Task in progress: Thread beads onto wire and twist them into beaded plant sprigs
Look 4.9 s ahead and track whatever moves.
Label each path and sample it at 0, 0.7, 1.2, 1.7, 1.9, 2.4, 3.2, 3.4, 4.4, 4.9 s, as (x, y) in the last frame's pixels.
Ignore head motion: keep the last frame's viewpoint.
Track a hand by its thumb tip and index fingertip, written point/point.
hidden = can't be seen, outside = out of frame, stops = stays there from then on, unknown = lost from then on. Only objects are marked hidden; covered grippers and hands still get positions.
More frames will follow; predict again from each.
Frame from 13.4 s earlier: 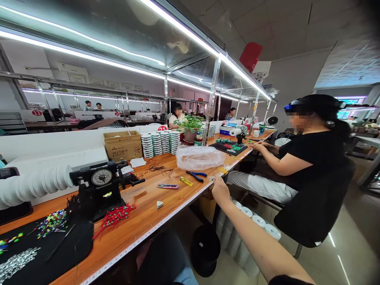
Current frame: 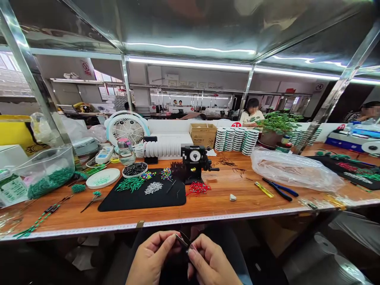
pink and purple thread snips: (185, 241) (185, 245) (188, 243) (254, 188) stops
thin dark beading wire: (179, 237) (179, 237) (183, 236) (186, 211) (187, 202) (192, 202) (201, 202) (203, 201) (186, 215) (180, 218)
left hand: (176, 235)/(181, 235) (177, 239)/(182, 241) (178, 236)/(183, 239) (185, 224)/(185, 225) (189, 209)/(189, 208) (204, 210)/(205, 218) (180, 173)/(177, 173) (180, 171)/(177, 170) (189, 237)/(187, 239) unknown
right hand: (188, 246)/(191, 256) (192, 238)/(184, 276) (198, 231)/(195, 257) (222, 205)/(222, 195) (208, 251)/(204, 232) (235, 190)/(235, 192) (199, 198)/(200, 204) (201, 197)/(201, 204) (182, 221)/(181, 229) (177, 226)/(179, 234)

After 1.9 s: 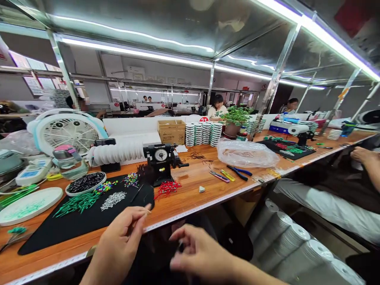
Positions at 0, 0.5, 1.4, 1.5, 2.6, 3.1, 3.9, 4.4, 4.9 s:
thin dark beading wire: (148, 210) (157, 208) (168, 205) (170, 203) (149, 224) (141, 230) (130, 251) (134, 246) (135, 244)
left hand: (151, 218)/(152, 216) (170, 213)/(173, 220) (146, 178)/(143, 178) (147, 175)/(144, 174) (151, 249)/(151, 251) unknown
right hand: (173, 256)/(171, 235) (203, 183)/(203, 185) (166, 200)/(168, 207) (167, 199)/(169, 206) (142, 233)/(144, 243) (137, 241)/(141, 249) (138, 252)/(145, 259) (144, 261)/(143, 274) (145, 259)/(144, 273)

